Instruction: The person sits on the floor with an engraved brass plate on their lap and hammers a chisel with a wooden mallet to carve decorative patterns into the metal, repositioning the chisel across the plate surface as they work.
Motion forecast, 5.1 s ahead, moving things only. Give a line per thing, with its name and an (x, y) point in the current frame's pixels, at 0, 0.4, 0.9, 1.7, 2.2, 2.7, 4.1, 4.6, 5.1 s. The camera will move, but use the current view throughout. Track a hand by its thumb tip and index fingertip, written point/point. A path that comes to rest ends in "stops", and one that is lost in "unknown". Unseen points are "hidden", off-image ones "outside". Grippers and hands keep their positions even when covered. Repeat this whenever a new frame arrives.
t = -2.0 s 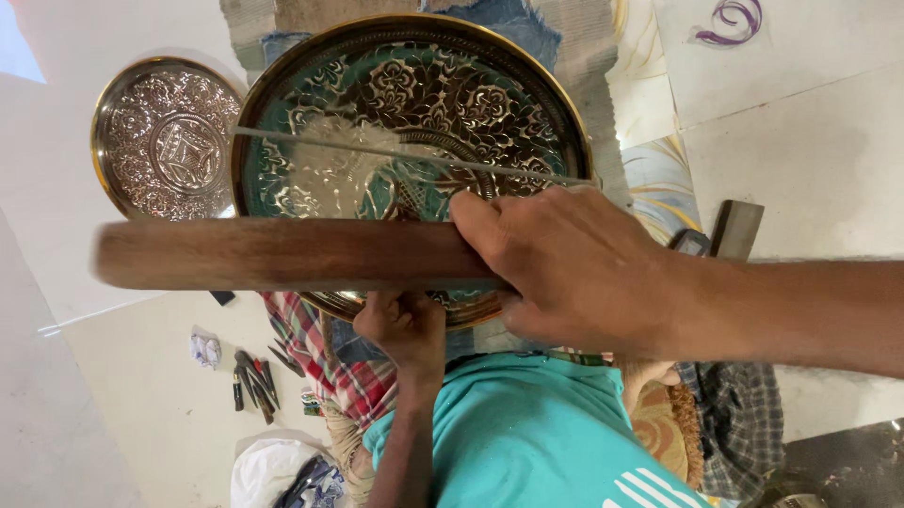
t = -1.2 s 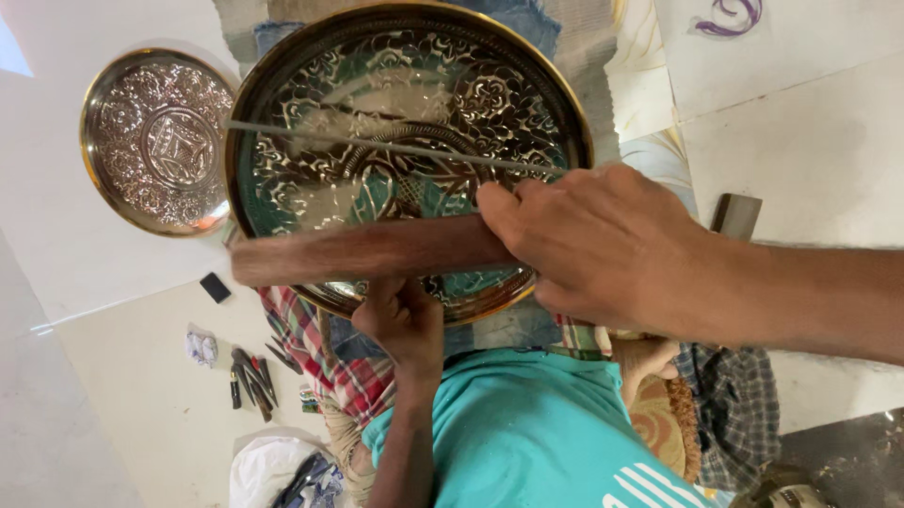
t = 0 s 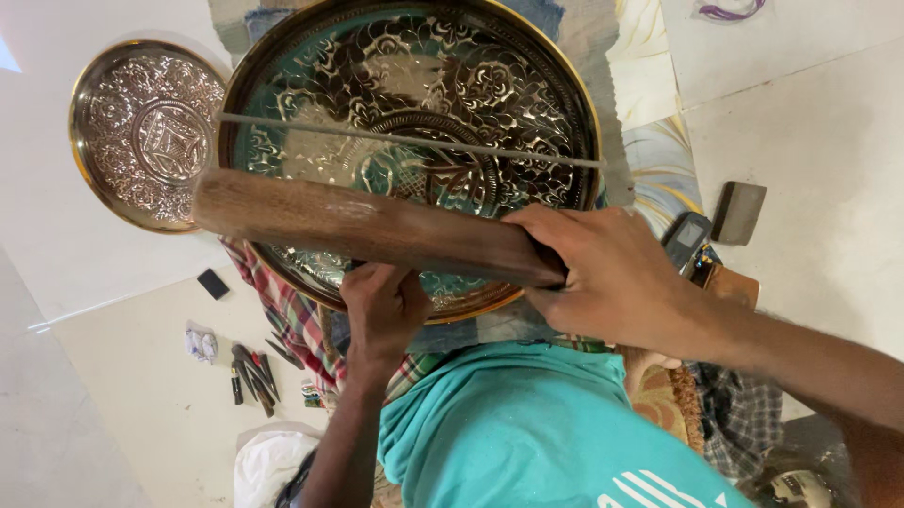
wooden mallet stick: (379, 229) (359, 224) (401, 225) (406, 207) (412, 214) (403, 223) (527, 166) (522, 174) (570, 151)
small metal chisel: hidden hidden hidden hidden hidden hidden (460, 239) (476, 231) (477, 232)
left hand: (402, 265)/(418, 251) (400, 270)/(419, 253) (406, 267)/(428, 248) (406, 265)/(431, 249) (405, 268)/(427, 246) (404, 259)/(428, 242) (416, 270)/(454, 227) (421, 260)/(466, 218) (423, 257)/(467, 215)
right hand: (544, 293)/(506, 227) (549, 288)/(537, 229) (572, 286)/(553, 225) (565, 291)/(551, 233) (562, 293)/(554, 225) (568, 285)/(552, 217) (560, 286)/(579, 253) (570, 290)/(582, 260) (550, 285)/(565, 252)

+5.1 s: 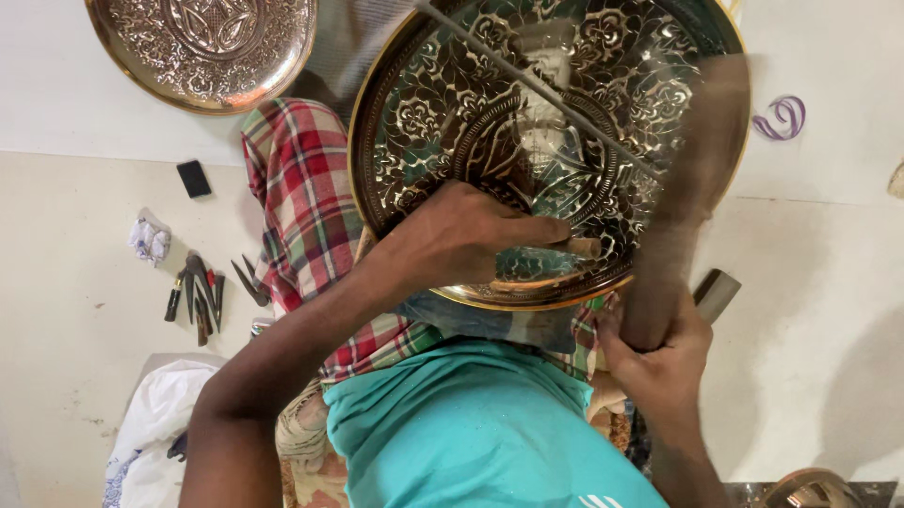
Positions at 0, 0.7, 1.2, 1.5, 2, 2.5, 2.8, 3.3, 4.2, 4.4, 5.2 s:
wooden mallet stick: (681, 205) (715, 228) (644, 211) (661, 209) (653, 238) (526, 206) (518, 213) (533, 234) (538, 218) (525, 220) (514, 220)
small metal chisel: (569, 244) (578, 246) (584, 242) (581, 239) (521, 222) hidden hidden hidden hidden hidden hidden
left hand: (496, 247)/(572, 225) (495, 245)/(574, 227) (502, 246)/(579, 223) (501, 245)/(578, 220) (533, 259)/(535, 213) (497, 268)/(501, 244) (498, 266)/(503, 253) (496, 266)/(503, 252) (492, 271)/(507, 263) stops
right hand: (610, 315)/(634, 290) (610, 312)/(629, 312) (607, 315)/(637, 311) (617, 312)/(651, 289) (589, 341)/(612, 315) (638, 322)/(645, 257) (657, 321)/(653, 246) (655, 314)/(645, 225) (653, 297)/(661, 223) (657, 308)/(660, 241) (651, 310)/(656, 261)

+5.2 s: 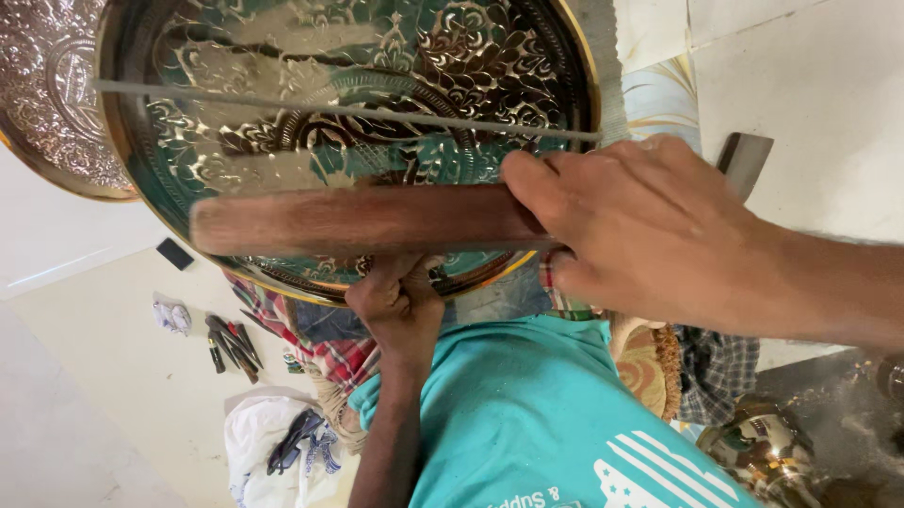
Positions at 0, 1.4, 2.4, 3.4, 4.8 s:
wooden mallet stick: (374, 220) (602, 222) (617, 212) (577, 207) (545, 234)
small metal chisel: hidden (491, 240) (484, 256) (489, 268) (494, 275)
left hand: (415, 257)/(424, 248) (435, 263)/(479, 223) (428, 262)/(485, 244) (427, 271)/(492, 249) (446, 281)/(496, 262)
right hand: (575, 259)/(559, 200) (539, 310)/(561, 293) (581, 312)/(596, 298) (563, 307)/(579, 282) (563, 299)/(578, 286)

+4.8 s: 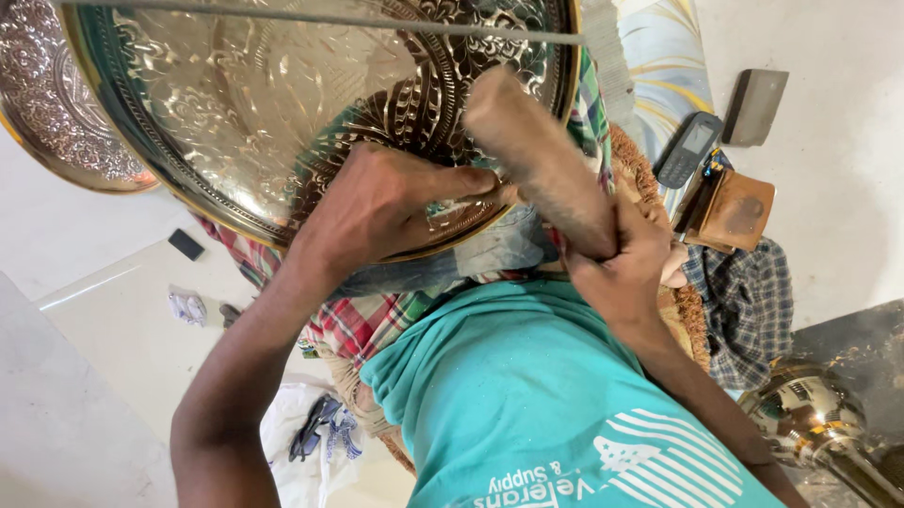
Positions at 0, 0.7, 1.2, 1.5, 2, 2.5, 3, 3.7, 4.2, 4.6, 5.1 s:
wooden mallet stick: (544, 162) (542, 164) (669, 114) (771, 120) (571, 125) (698, 70) (657, 99) (747, 93) (637, 126) (664, 125) (593, 205)
small metal chisel: (487, 195) (480, 183) (495, 179) (498, 178) (488, 163) (490, 163) (494, 164) (497, 165) (496, 169) (500, 171) (422, 148)
left hand: (439, 208)/(488, 178) (426, 204)/(482, 173) (435, 201)/(482, 157) (429, 196)/(483, 159) (432, 189)/(483, 147) (430, 195)/(477, 154) (432, 203)/(481, 156) (431, 194)/(486, 154) (436, 196)/(487, 154) (432, 196)/(490, 153) (420, 174)/(427, 132)
right hand: (568, 232)/(582, 214) (584, 234)/(604, 226) (596, 220)/(614, 212) (611, 208)/(638, 203) (582, 219)/(602, 186) (606, 187)/(619, 164) (596, 202)/(613, 167) (599, 189)/(603, 174) (596, 206)/(610, 174) (601, 189)/(622, 165) (528, 259)/(543, 230)

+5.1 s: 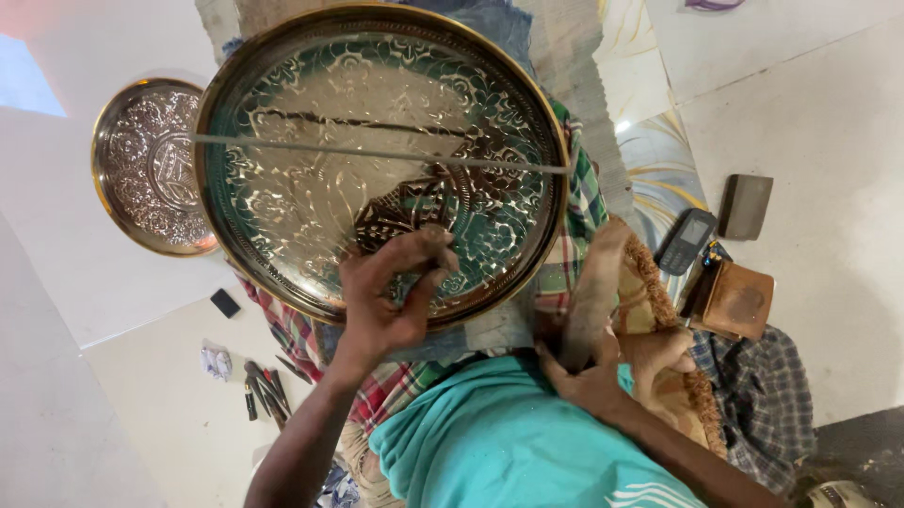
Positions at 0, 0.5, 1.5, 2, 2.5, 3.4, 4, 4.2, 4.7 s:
wooden mallet stick: (593, 296) (489, 209) (445, 232) (448, 215) (513, 173) (480, 189) (474, 167) (460, 209) (680, 60)
small metal chisel: (438, 247) (448, 254) hidden hidden (460, 253) (464, 246) (464, 247) (445, 252) (381, 252)
left hand: (435, 267)/(442, 235) (421, 272)/(453, 247) (424, 274)/(448, 253) (430, 291)/(456, 247) (427, 284)/(460, 240) (431, 277)/(462, 232) (421, 279)/(455, 235) (423, 259)/(445, 242) (415, 273)/(385, 240)
right hand: (533, 343)/(547, 317) (578, 320)/(576, 258) (574, 307)/(577, 249) (571, 311)/(575, 252) (574, 312)/(583, 256) (580, 300)/(586, 251) (581, 284)/(591, 238) (575, 297)/(582, 254) (573, 177)/(607, 143)

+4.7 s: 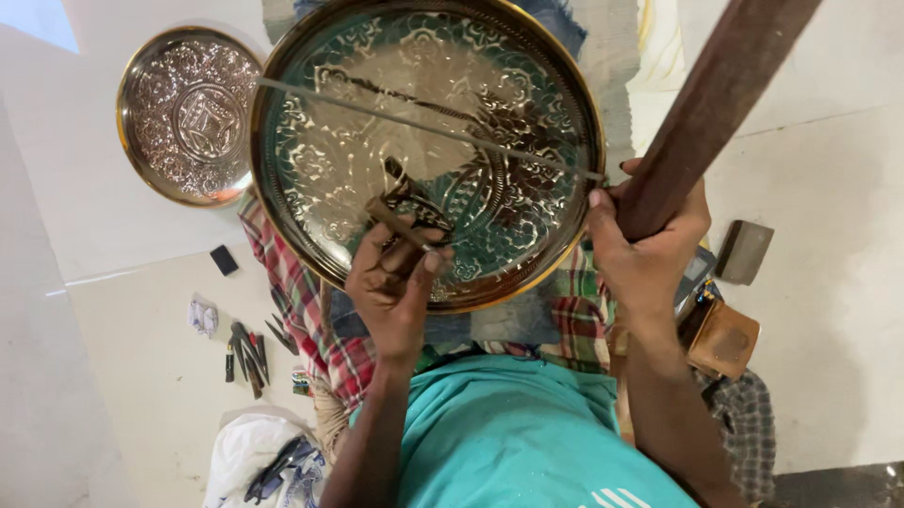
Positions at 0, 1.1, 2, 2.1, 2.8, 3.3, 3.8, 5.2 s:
wooden mallet stick: (713, 99) (425, 190) (382, 204) (391, 209) (404, 214) (357, 189) (431, 192) (568, 270)
small metal chisel: (403, 230) (436, 246) hidden hidden hidden hidden hidden (497, 246)
left hand: (431, 256)/(407, 220) (422, 248)/(433, 230) (422, 254)/(429, 240) (420, 259)/(431, 240) (419, 262)/(435, 249) (412, 265)/(431, 249) (423, 255)/(445, 242) (443, 273)/(495, 234)
right hand: (596, 190)/(634, 164) (559, 283)/(554, 211) (555, 271)/(542, 204) (553, 269)/(528, 189) (562, 281)/(552, 224) (554, 289)/(543, 225) (563, 296)/(557, 242) (530, 355)/(557, 331)

